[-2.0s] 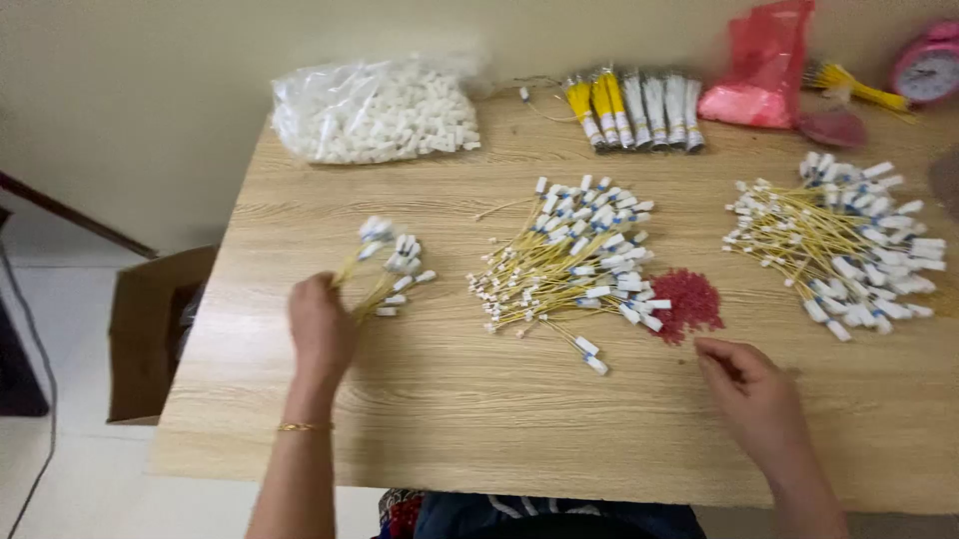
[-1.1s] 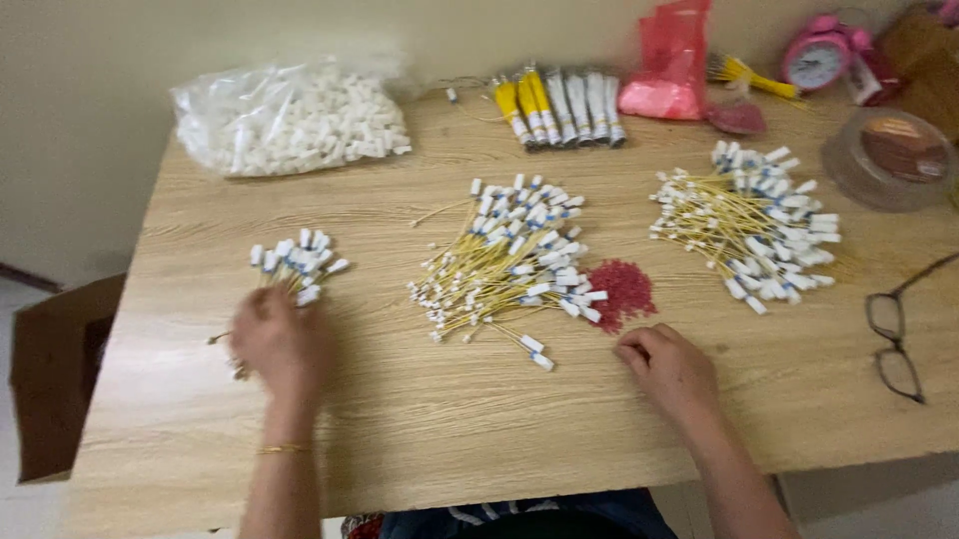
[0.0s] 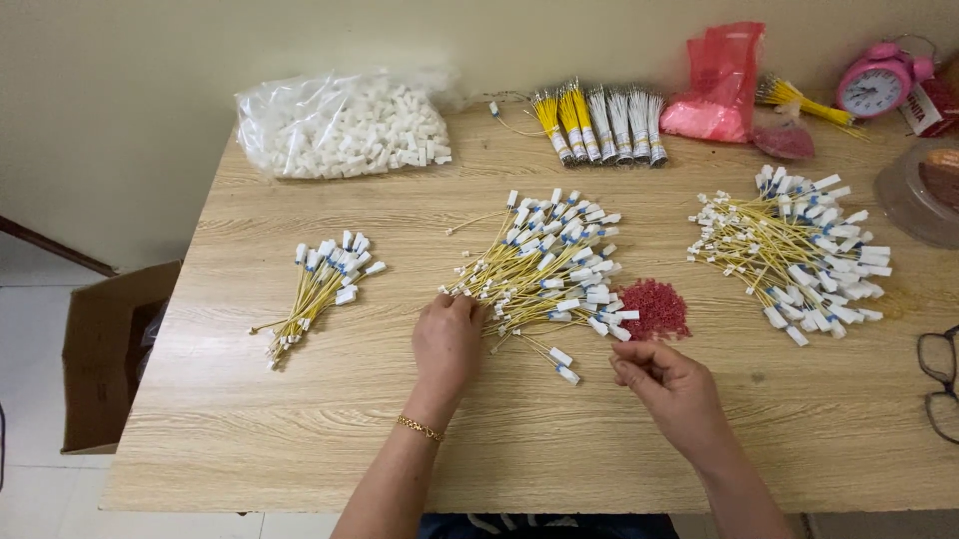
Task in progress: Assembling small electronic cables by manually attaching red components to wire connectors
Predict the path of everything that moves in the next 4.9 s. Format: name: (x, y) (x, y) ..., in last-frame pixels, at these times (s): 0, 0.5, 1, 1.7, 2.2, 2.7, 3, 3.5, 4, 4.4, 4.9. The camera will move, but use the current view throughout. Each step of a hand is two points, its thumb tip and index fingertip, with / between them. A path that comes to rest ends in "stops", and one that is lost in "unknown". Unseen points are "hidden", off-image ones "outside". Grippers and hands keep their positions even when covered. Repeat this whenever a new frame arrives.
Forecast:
yellow cable with white connector: hidden hidden hidden hidden (502, 313) (525, 344) (530, 353) (529, 354) (528, 358) (533, 362) (535, 366)
left hand: (484, 306)/(470, 314) (482, 307)/(471, 309) (482, 304)/(473, 308) (488, 308)/(473, 309) (475, 326)/(465, 317) (504, 353)/(498, 341) (512, 357)/(521, 353) (516, 361)/(514, 347) (509, 357)/(504, 345) (514, 365)/(509, 345) (520, 367)/(514, 348)
right hand: (618, 371)/(614, 349) (619, 373)/(613, 357) (617, 376)/(611, 361) (607, 380)/(600, 366) (523, 345)/(513, 336) (527, 354)/(517, 343) (528, 357)/(519, 350) (529, 359)/(519, 349) (519, 366)/(510, 357) (526, 373)/(523, 365) (531, 374)/(524, 366)

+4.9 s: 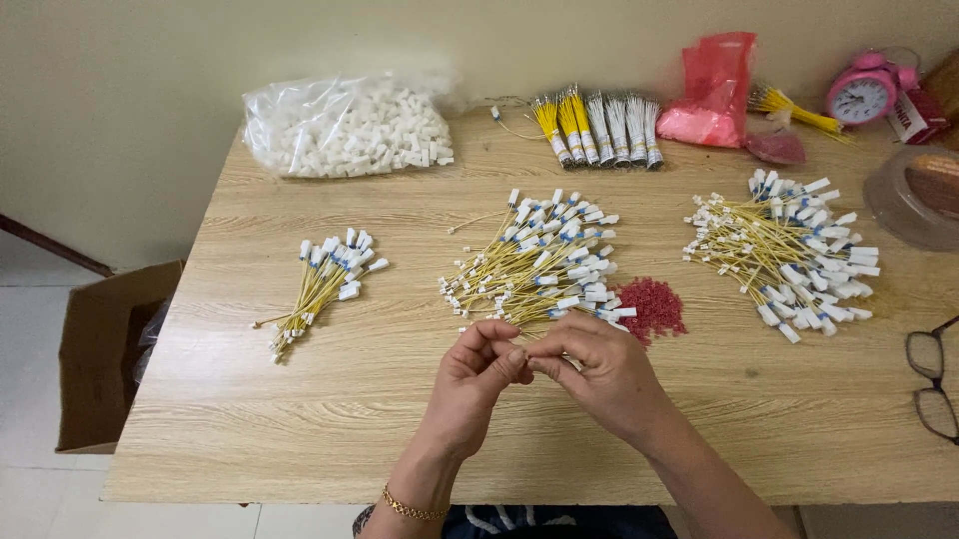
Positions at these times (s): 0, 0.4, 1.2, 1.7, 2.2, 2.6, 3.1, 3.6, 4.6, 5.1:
yellow cable with white connector: (535, 352) (535, 350) (536, 354) (538, 352) (545, 357) (541, 355) (542, 357) (541, 359) (554, 361) (521, 382)
left hand: (520, 355)/(515, 336) (518, 353)/(512, 329) (519, 356)/(514, 330) (523, 354)/(517, 331) (516, 354)/(511, 327) (516, 354)/(511, 329) (526, 358)/(514, 332) (526, 359)/(516, 334) (529, 361)/(520, 333) (505, 380)/(509, 362)
right hand: (531, 358)/(525, 350) (532, 359)/(530, 349) (538, 360)/(531, 354) (539, 360)/(530, 353) (537, 359)/(526, 351) (531, 358)/(523, 357) (538, 363)/(531, 360) (538, 366)/(532, 359) (542, 363)/(536, 358) (519, 388)/(511, 385)

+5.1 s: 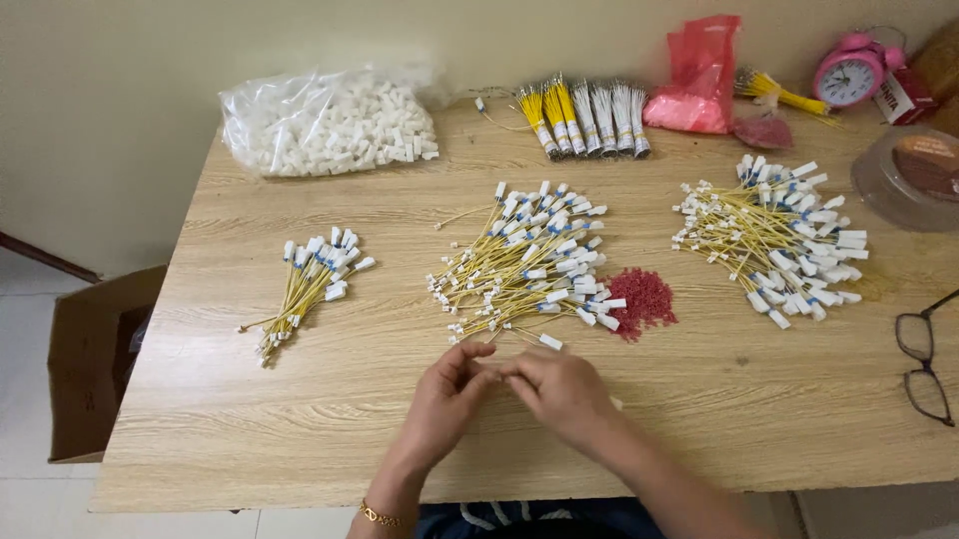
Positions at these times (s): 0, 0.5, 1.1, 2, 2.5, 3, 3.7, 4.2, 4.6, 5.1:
yellow cable with white connector: (512, 374) (541, 391) (541, 391) (541, 391) (541, 391) (541, 391) (541, 391) hidden hidden hidden
yellow cable with white connector: hidden hidden (509, 284) (502, 309) (503, 312) (503, 313) (508, 320) (518, 333) (518, 342) (521, 347)
left hand: (495, 375)/(499, 356) (497, 290)/(497, 290) (483, 283)/(481, 277) (471, 329)/(467, 321) (476, 333)/(474, 325) (479, 333)/(478, 324) (503, 347)/(496, 339) (502, 347)/(497, 335) (502, 349)/(495, 334) (508, 353)/(499, 330)
right hand: (509, 381)/(502, 379) (578, 345)/(565, 337) (639, 344)/(643, 337) (662, 333)/(653, 325) (656, 327)/(650, 321) (646, 335)/(645, 323) (541, 342)/(542, 338) (533, 347)/(529, 334) (522, 346)/(515, 339) (514, 354)/(513, 349)

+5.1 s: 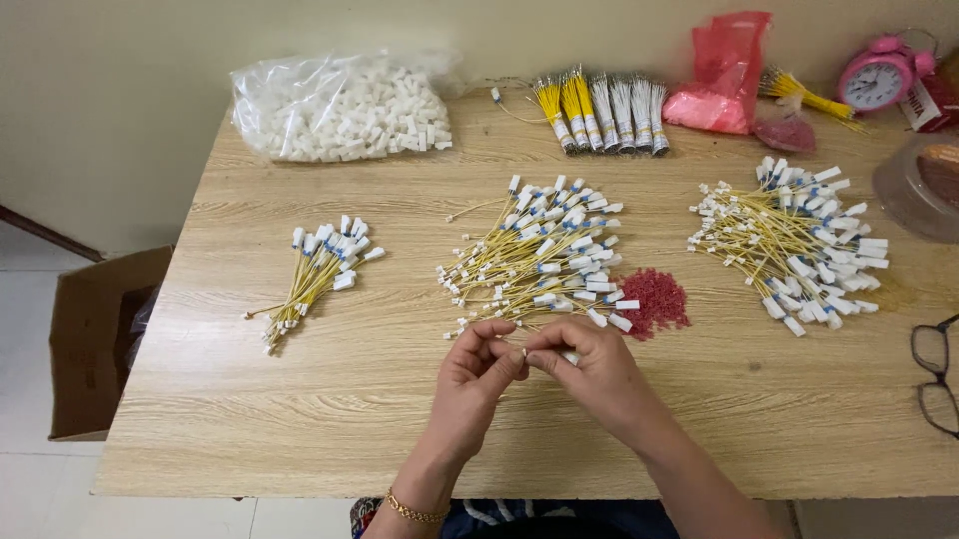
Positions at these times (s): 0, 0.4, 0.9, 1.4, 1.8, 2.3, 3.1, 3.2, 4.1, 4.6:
yellow cable with white connector: (535, 349) (535, 350) (537, 349) (542, 352) (550, 354) (546, 354) (544, 357) (544, 357) (514, 367) (543, 379)
left hand: (522, 355)/(512, 330) (517, 355)/(512, 329) (517, 353)/(509, 326) (520, 356)/(512, 328) (525, 357)/(515, 331) (527, 357)/(517, 329) (529, 359)/(521, 331) (532, 359)/(525, 335) (506, 373)/(508, 347) (496, 321)/(489, 313)
right hand: (528, 356)/(527, 350) (526, 358)/(526, 351) (534, 355)/(529, 349) (533, 358)/(528, 350) (535, 360)/(537, 358) (538, 362)/(536, 353) (544, 362)/(538, 355) (544, 363)/(534, 356) (519, 373)/(501, 361) (574, 357)/(567, 349)

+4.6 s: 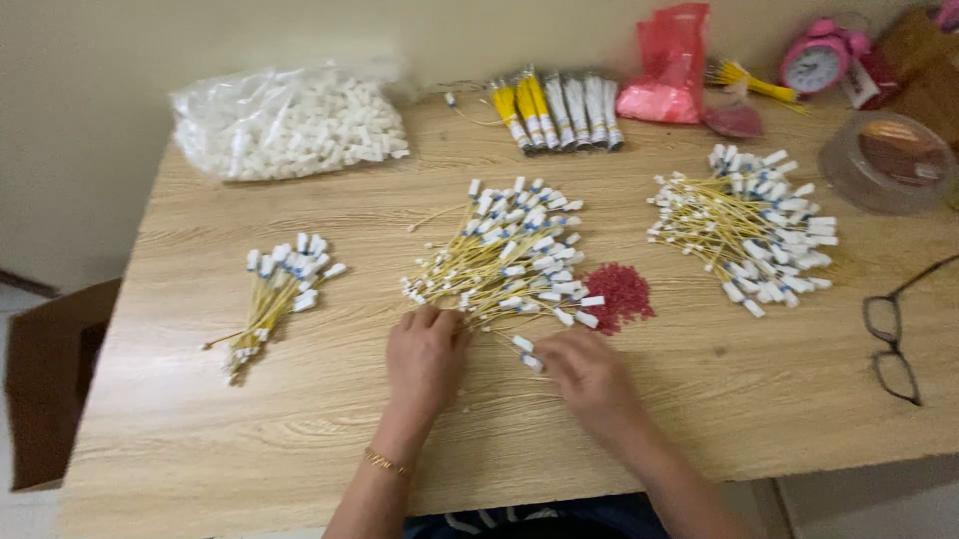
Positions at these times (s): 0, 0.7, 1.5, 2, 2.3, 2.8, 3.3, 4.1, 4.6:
yellow cable with white connector: hidden hidden hidden hidden hidden hidden (466, 319) (480, 343) (487, 354)
left hand: (464, 328)/(457, 321) (437, 341)/(436, 334) (430, 349)/(422, 340) (427, 347)/(423, 345) (436, 348)/(435, 346) (421, 337)/(421, 327) (426, 335)/(426, 335) (467, 365)/(457, 345) (476, 360)/(463, 345)
right hand: (543, 357)/(535, 351) (649, 339)/(635, 336) (626, 332)/(629, 327) (625, 326)/(623, 317) (576, 350)/(569, 336) (542, 368)/(534, 354) (552, 368)/(542, 355) (480, 363)/(473, 354) (485, 365)/(471, 359)

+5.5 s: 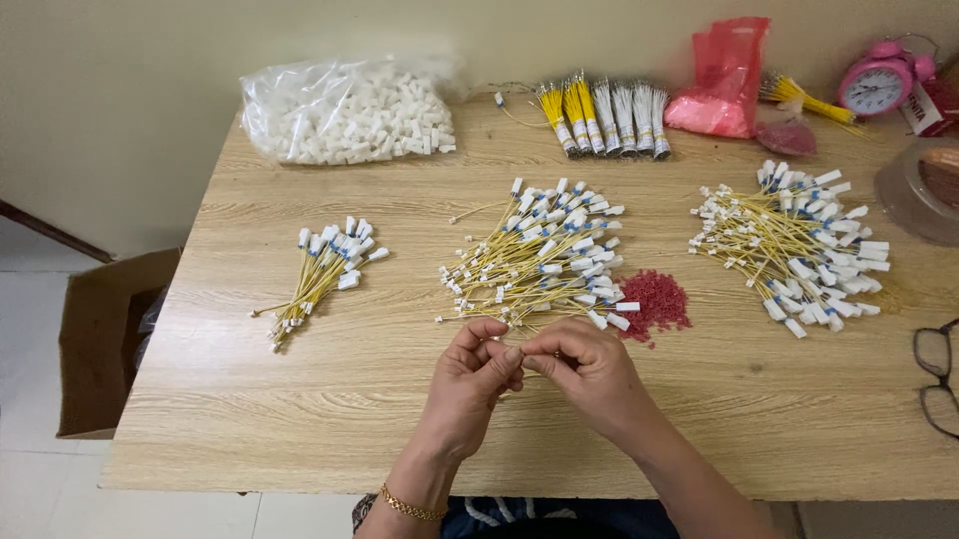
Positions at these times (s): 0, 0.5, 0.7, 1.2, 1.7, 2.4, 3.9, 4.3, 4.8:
yellow cable with white connector: (535, 352) (539, 356) (535, 362) (529, 370) (543, 376) stops
yellow cable with white connector: hidden hidden hidden hidden hidden (528, 309) (522, 322) (517, 325) (523, 352)
left hand: (516, 354)/(504, 332) (520, 360)/(506, 335) (522, 369)/(515, 338) (476, 325)/(477, 318) (508, 313)/(506, 305) (479, 312)/(479, 298) (494, 356)/(497, 344) (489, 361)/(494, 351) (506, 372)/(509, 359)
right hand: (525, 359)/(523, 351) (534, 360)/(523, 359) (534, 367)/(515, 364) (521, 374)/(503, 361) (663, 351)/(653, 337) (661, 340)/(662, 343) (599, 358)/(596, 363) (570, 358)/(568, 362) (543, 376)/(536, 364)

